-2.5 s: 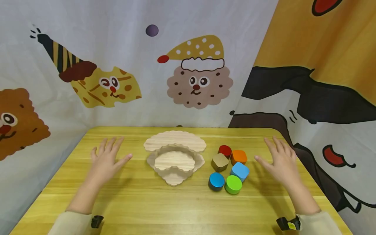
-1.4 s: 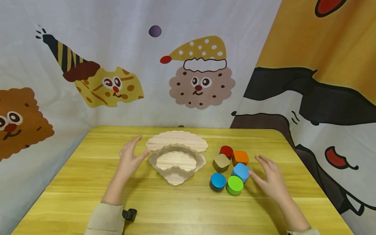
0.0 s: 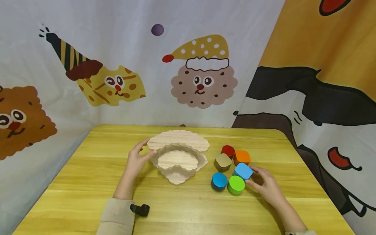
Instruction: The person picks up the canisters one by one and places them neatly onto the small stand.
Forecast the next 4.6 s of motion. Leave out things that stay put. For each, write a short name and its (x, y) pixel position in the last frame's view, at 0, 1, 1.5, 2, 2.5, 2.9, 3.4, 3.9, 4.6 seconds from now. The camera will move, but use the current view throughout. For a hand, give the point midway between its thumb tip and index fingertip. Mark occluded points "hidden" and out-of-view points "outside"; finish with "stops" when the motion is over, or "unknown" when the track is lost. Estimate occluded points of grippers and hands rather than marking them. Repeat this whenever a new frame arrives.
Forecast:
light blue square canister: (243, 172) (240, 171) (240, 171) (242, 171) (244, 171) (246, 170) (245, 168) (232, 159) (209, 152)
right hand: (250, 175) (247, 173) (246, 172) (247, 174) (249, 173) (253, 171) (251, 170) (238, 161) (214, 153)

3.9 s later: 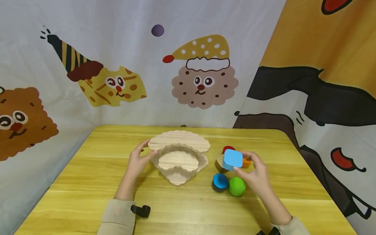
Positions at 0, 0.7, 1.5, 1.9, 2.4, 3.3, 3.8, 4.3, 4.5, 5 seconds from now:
light blue square canister: (233, 160) (210, 153) (183, 141) (174, 136) (163, 135) (156, 139) stops
right hand: (239, 162) (215, 154) (188, 141) (178, 137) (167, 135) (159, 137) (159, 137) (166, 138) (171, 142) (189, 157)

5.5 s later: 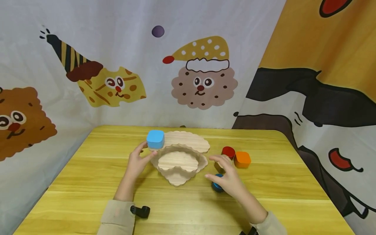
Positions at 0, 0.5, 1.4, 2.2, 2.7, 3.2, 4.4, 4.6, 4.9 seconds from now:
green round canister: (238, 186) (238, 186) (236, 188) (237, 187) (239, 185) (234, 180) (206, 152) (201, 148) (193, 142)
right hand: (208, 168) (224, 174) (237, 184) (237, 186) (238, 184) (233, 178) (204, 150) (198, 145) (191, 140)

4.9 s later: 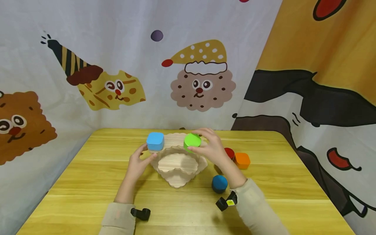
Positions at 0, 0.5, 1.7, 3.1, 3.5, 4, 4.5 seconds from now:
green round canister: (192, 143) (183, 138) (173, 137) stops
right hand: (190, 141) (180, 135) (170, 134) (189, 144) (202, 156) (212, 169) (220, 177)

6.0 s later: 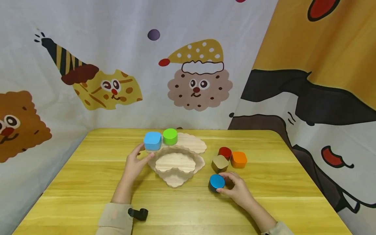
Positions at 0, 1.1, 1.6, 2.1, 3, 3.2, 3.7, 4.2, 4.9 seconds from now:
dark blue round canister: (217, 183) (208, 167) (200, 153) (193, 140) (188, 134) stops
right hand: (219, 183) (210, 167) (201, 153) (195, 139) (188, 132) (188, 133) (187, 134) (189, 134) (205, 145)

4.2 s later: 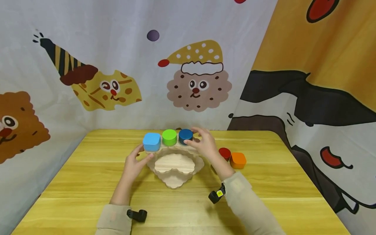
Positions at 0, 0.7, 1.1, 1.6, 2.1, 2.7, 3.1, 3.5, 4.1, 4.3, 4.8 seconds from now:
gold hexagonal canister: (214, 168) (214, 168) (214, 168) (214, 168) (219, 164) (220, 164) (219, 164) (218, 165) (218, 164) (219, 161) (216, 155)
right hand: (188, 135) (204, 146) (212, 152) (219, 160) (223, 164) (222, 166) (222, 166) (221, 167) (222, 165) (222, 163) (220, 156)

